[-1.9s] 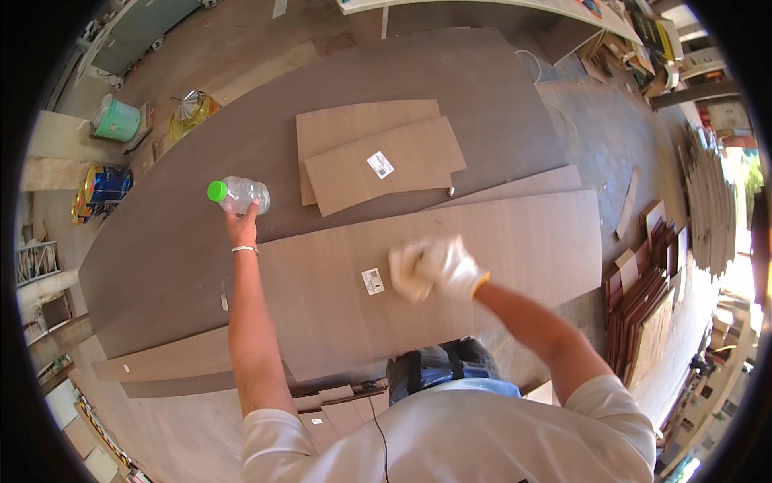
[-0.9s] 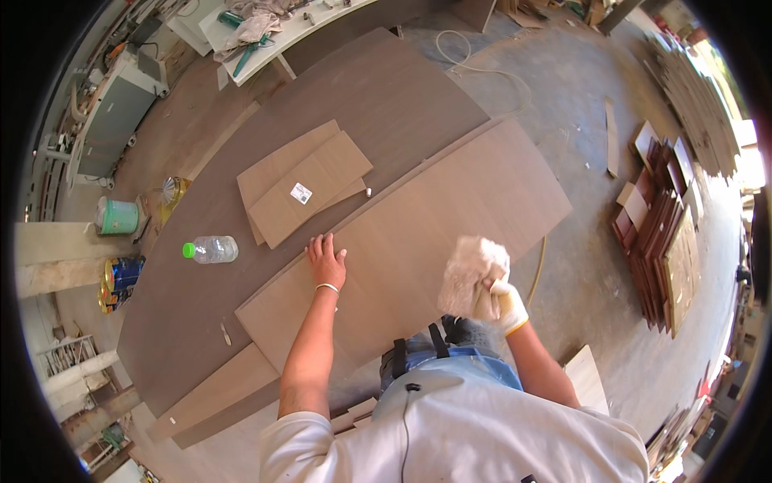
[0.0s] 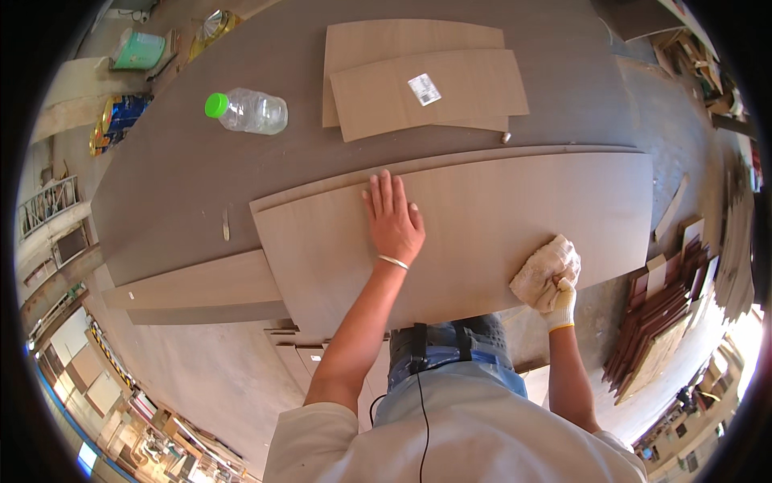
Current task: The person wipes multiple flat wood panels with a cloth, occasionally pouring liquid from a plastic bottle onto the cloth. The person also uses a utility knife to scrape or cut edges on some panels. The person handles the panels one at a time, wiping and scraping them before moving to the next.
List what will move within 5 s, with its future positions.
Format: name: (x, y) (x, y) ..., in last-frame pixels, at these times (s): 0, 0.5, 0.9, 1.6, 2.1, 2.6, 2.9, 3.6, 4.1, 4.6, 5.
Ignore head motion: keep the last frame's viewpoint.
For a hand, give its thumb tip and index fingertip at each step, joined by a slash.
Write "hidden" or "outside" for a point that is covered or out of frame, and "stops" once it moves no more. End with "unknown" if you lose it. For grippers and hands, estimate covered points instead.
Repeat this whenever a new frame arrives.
clear plastic bottle with green cap: (249, 111) (249, 111) (249, 111) (329, 105) (348, 187) (368, 218) (241, 161) (232, 144) stops
off-white wiping cloth: (545, 273) (533, 273) (514, 290) (504, 185) (468, 175) (463, 250) (557, 244) (275, 211) (296, 214) (338, 186) (273, 208)
large wood panel with label: (464, 235) (457, 240) (463, 242) (463, 242) (463, 242) (463, 242) (463, 242) (461, 245) (466, 242) (442, 245) (459, 223)
left hand: (410, 205)/(396, 176) (445, 192)/(437, 168) (436, 203)/(428, 175) (315, 116)/(306, 96) (343, 172)/(354, 171) (354, 211)/(348, 193) (249, 161)/(222, 157) (376, 317)/(380, 296) (377, 315)/(380, 288) (370, 308)/(368, 282) (379, 307)/(380, 281)
right hand: (558, 279)/(553, 265) (544, 280)/(537, 261) (531, 294)/(527, 280) (535, 199)/(512, 182) (509, 190)/(465, 165) (502, 252)/(466, 228) (569, 248)/(551, 235) (296, 232)/(280, 211) (313, 229)/(298, 209) (354, 203)/(341, 181) (293, 229)/(278, 213)

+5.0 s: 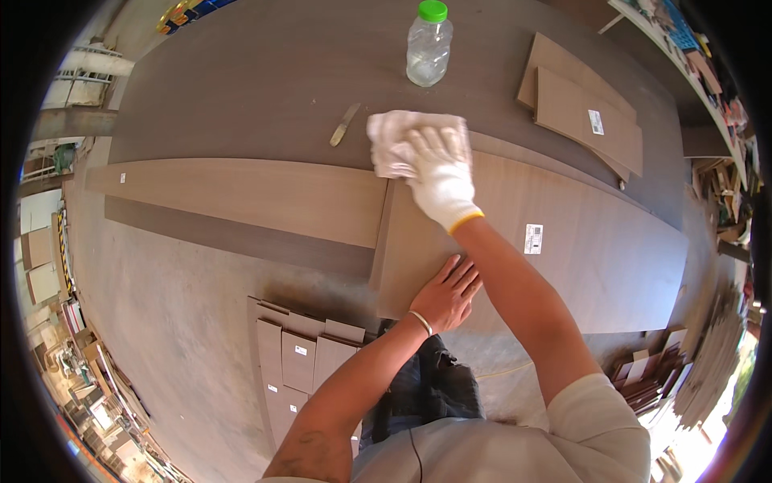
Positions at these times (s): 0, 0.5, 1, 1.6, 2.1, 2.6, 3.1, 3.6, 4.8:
off-white wiping cloth: (413, 144) (386, 190) (374, 270) (393, 240) (384, 321) (379, 322) (447, 313) (508, 311) (663, 299)
large wood panel with label: (555, 244) (554, 238) (551, 235) (557, 245) (554, 248) (551, 251) (555, 248) (577, 248) (602, 248)
left hand: (464, 303)/(477, 274) (469, 299)/(482, 267) (466, 307)/(478, 282) (452, 196)/(461, 157) unknown
right hand: (421, 176)/(415, 151) (390, 196)/(377, 182) (399, 280)/(378, 265) (389, 274)/(383, 257) (392, 335)/(377, 317) (388, 339)/(379, 330) (459, 328)/(461, 316) (496, 327)/(511, 311) (652, 303)/(662, 298)

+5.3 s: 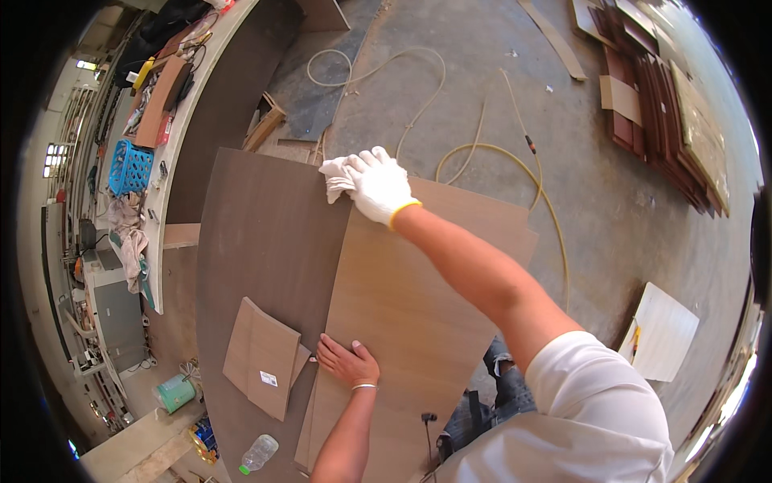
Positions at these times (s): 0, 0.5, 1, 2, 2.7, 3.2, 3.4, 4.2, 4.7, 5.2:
off-white wiping cloth: (344, 176) (396, 185) (428, 415) (491, 286) (511, 238) (436, 427) (451, 296) (351, 218) (334, 257) (325, 354)
large wood panel with label: (407, 320) (409, 323) (401, 326) (418, 338) (416, 330) (407, 345) (398, 339) (407, 347) (397, 365) (389, 379)
left hand: (355, 341)/(322, 334) (348, 344)/(317, 336) (341, 344)/(311, 336) (349, 333)/(318, 328) (349, 325)/(318, 321) (354, 349)/(323, 341) (355, 408)/(329, 408) (366, 414)/(339, 413) (365, 415)/(339, 414) (370, 411)/(342, 410)
right hand: (365, 181)/(362, 170) (409, 204)/(399, 186) (434, 425)/(424, 421) (498, 305)/(484, 290) (519, 271)/(505, 255) (452, 433)/(436, 426) (459, 317)/(446, 302) (366, 232)/(351, 227) (339, 268)/(327, 260) (341, 355)/(327, 351)

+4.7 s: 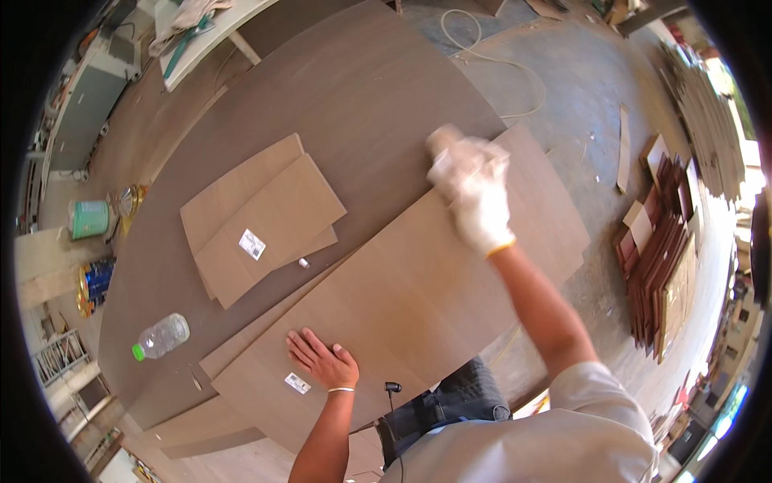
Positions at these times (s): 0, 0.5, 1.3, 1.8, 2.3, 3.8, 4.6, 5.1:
off-white wiping cloth: (463, 163) (358, 249) (415, 201) (389, 229) (403, 231) (503, 257) (508, 247) (530, 242)
large wood panel with label: (404, 304) (401, 308) (411, 296) (408, 300) hidden (431, 275) (395, 312) (395, 312)
small metal scraper knife: (195, 382) (195, 382) (195, 382) (195, 382) (195, 382) (195, 382) (195, 382) (200, 367)
right hand: (459, 175)/(453, 160) (377, 260)/(364, 247) (435, 212)/(421, 197) (391, 244)/(376, 220) (416, 247)/(406, 234) (497, 285)/(496, 254) (503, 271)/(511, 244) (521, 264)/(526, 240)

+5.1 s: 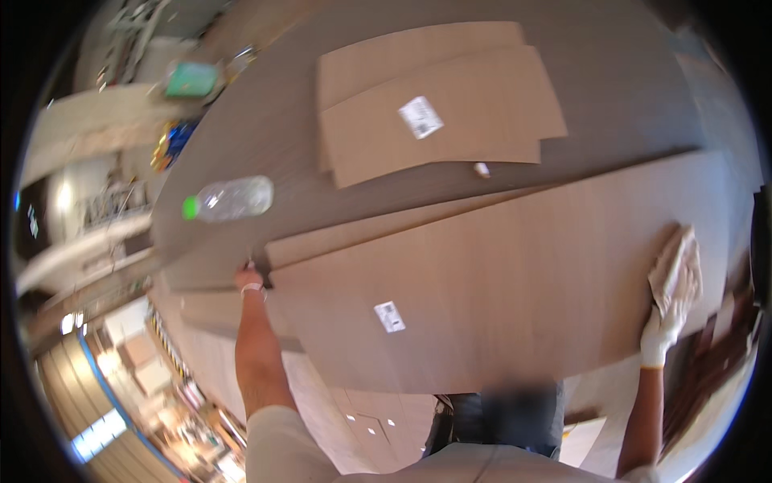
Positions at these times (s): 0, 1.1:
off-white wiping cloth: (675, 268) (653, 271)
small metal scraper knife: (251, 261) (719, 157)
left hand: (226, 268)/(221, 268) (694, 128)/(684, 118)
right hand: (659, 288)/(674, 264) (633, 293)/(652, 270)

